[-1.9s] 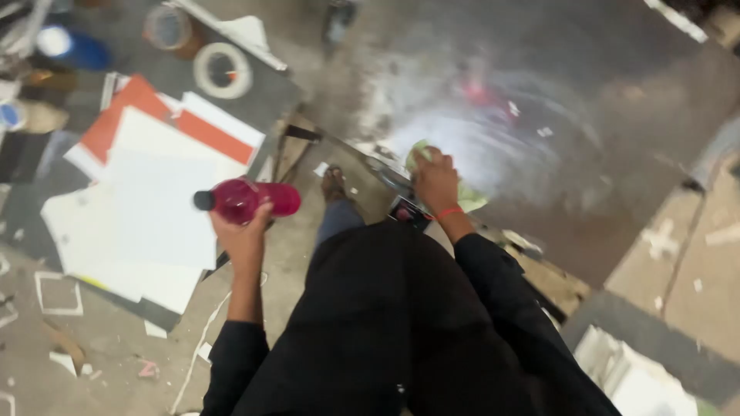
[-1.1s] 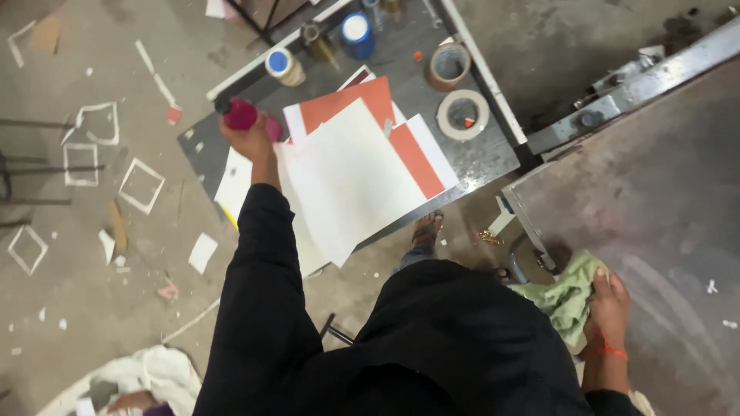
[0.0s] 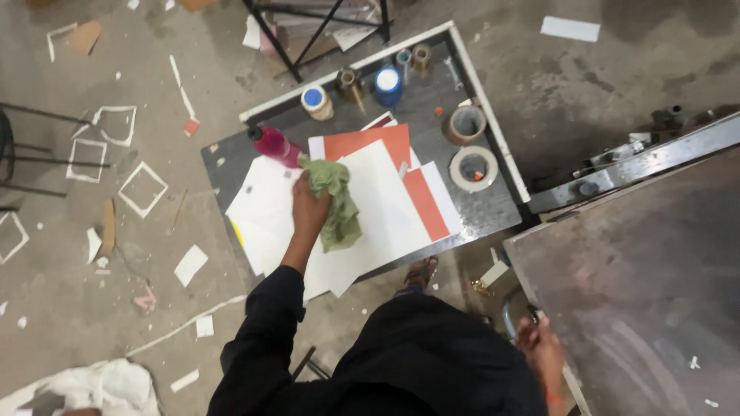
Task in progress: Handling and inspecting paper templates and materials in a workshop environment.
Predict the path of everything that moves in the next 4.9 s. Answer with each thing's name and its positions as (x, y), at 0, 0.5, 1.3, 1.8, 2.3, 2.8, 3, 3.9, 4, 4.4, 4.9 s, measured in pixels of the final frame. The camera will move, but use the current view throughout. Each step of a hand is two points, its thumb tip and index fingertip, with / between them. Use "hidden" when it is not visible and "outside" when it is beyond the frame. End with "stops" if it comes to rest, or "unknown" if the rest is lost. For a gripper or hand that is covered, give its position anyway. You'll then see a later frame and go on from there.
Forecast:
green cloth rag: (333, 201) (323, 183) stops
white die-cut paper template: hidden hidden outside outside outside outside outside outside outside (534, 352) (524, 332)
left hand: (326, 193)/(310, 171) (532, 363)/(552, 359) (487, 349)/(481, 345) (474, 339)/(468, 331) (478, 367)/(475, 358) outside outside outside outside (560, 401)/(562, 398) (543, 313)/(542, 307)
right hand: (550, 319)/(533, 327) (519, 333)/(517, 323) outside outside outside outside outside outside outside outside (585, 410)/(584, 413)

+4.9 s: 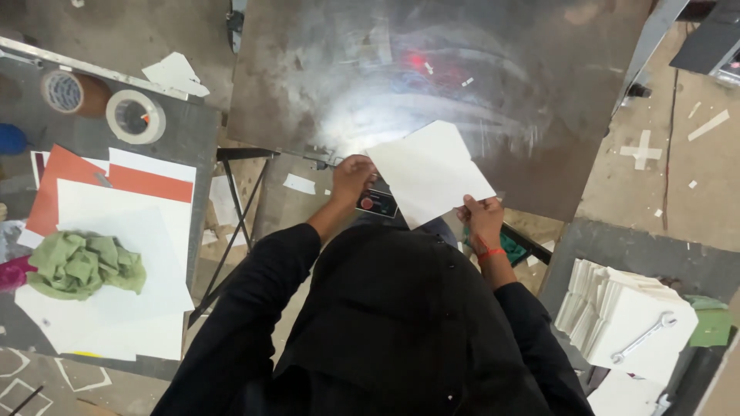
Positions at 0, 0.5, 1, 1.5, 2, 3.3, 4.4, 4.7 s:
white die-cut paper template: (431, 172) (426, 152) (424, 133) (422, 124) (426, 127) (426, 129) (435, 111) (439, 114)
left hand: (374, 167)/(373, 163) (369, 125)/(365, 126) (370, 86)/(369, 96) (370, 75)/(364, 82) (372, 79)/(366, 84) (371, 81)/(366, 82) (401, 92)/(401, 58) (397, 52)/(402, 33)
right hand: (467, 195)/(470, 197) (467, 156)/(480, 149) (481, 122)/(481, 119) (483, 108)/(487, 109) (486, 103)/(489, 104) (486, 104)/(490, 104) (419, 89)/(417, 64) (413, 85)/(415, 48)

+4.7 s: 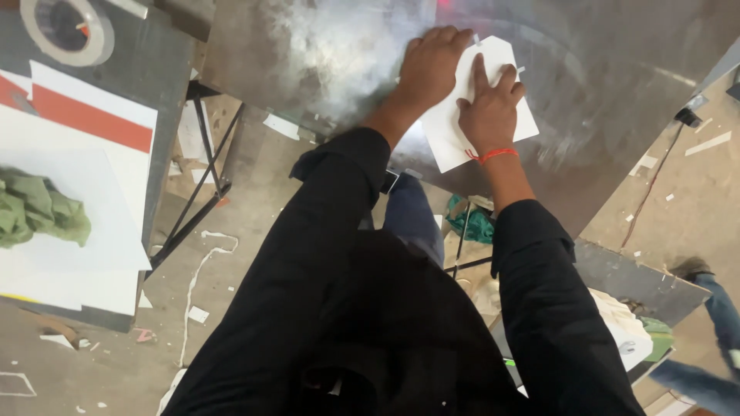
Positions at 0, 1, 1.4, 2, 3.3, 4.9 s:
white die-cut paper template: (474, 102) (505, 113) (488, 122) (481, 119) (464, 191) (464, 164)
left hand: (454, 58)/(470, 32) (458, 81)/(484, 36) (444, 62)/(477, 39) (437, 51)/(473, 42) (448, 192)/(455, 163) (387, 252)/(382, 250)
right hand: (460, 104)/(480, 56) (474, 143)/(497, 116) (467, 121)/(495, 92) (466, 120)/(495, 90) (605, 275)/(586, 282) (587, 246)/(591, 242)

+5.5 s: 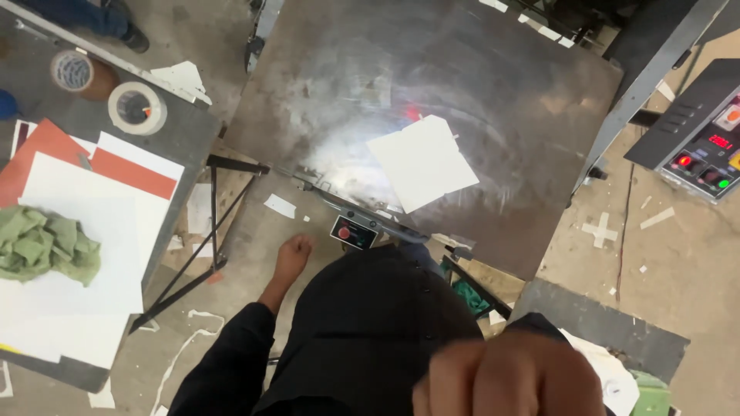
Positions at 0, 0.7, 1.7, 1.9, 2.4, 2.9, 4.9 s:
white die-cut paper template: (422, 163) (422, 163) (420, 164) (425, 162) (425, 159) (421, 164) (409, 178)
left hand: (310, 240)/(310, 243) (300, 141)/(290, 144) (359, 280)/(360, 268) (355, 277)/(359, 261) (361, 269)/(362, 260) (326, 264)/(326, 259) (302, 216)/(312, 220)
right hand: (560, 410)/outside (394, 226)/(388, 231) (426, 195)/(427, 182) (428, 194)/(428, 181) (431, 187)/(431, 166) (439, 182)/(435, 162) unknown

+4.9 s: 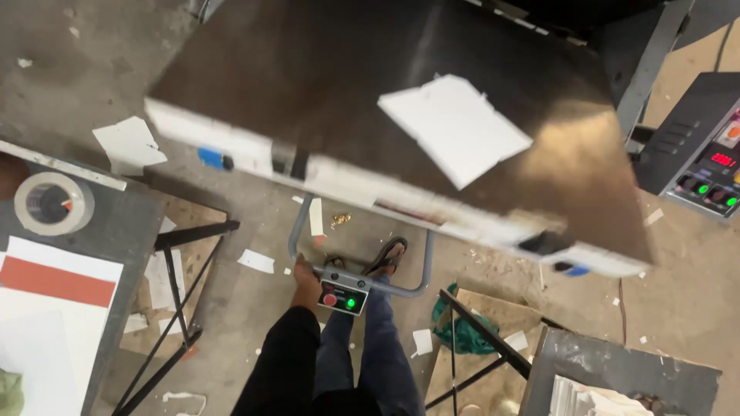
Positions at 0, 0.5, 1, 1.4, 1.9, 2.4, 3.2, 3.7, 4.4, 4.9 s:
left hand: (303, 250)/(315, 252) (348, 286)/(344, 284) (342, 197)/(340, 198) (345, 178)/(340, 181) (348, 178)/(340, 182) (345, 177)/(338, 180) (346, 175)/(339, 179) (349, 175)/(340, 177) (350, 173)/(341, 172) (352, 171)/(344, 170)

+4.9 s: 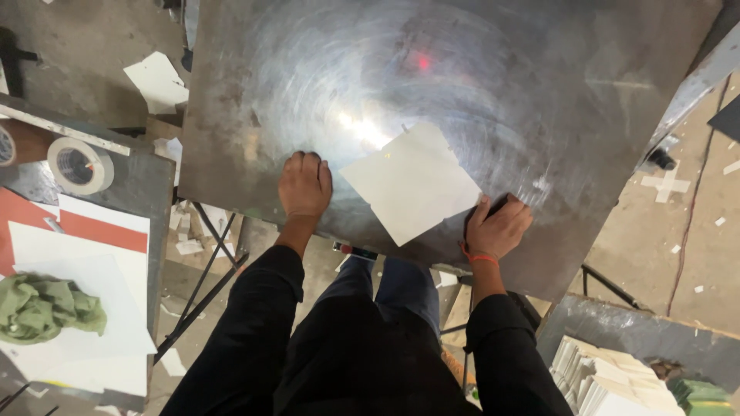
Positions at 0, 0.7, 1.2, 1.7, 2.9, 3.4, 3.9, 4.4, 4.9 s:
white die-cut paper template: (412, 181) (412, 181) (412, 181) (412, 181) (412, 181) (412, 181) (420, 170) (395, 175) (410, 158)
left hand: (325, 164)/(318, 162) (332, 157)/(324, 158) (334, 152)/(326, 156) (336, 151)/(327, 154) (340, 151)/(332, 156) (341, 161)/(332, 151) (366, 176)/(337, 147) (355, 172)/(338, 147) (370, 184)/(350, 148)
right hand: (484, 198)/(509, 197) (492, 192)/(517, 191) (495, 192)/(519, 192) (495, 194)/(519, 197) (504, 189)/(526, 192) (498, 193)/(521, 182) (465, 192)/(504, 179) (464, 188)/(498, 178) (453, 191)/(471, 191)

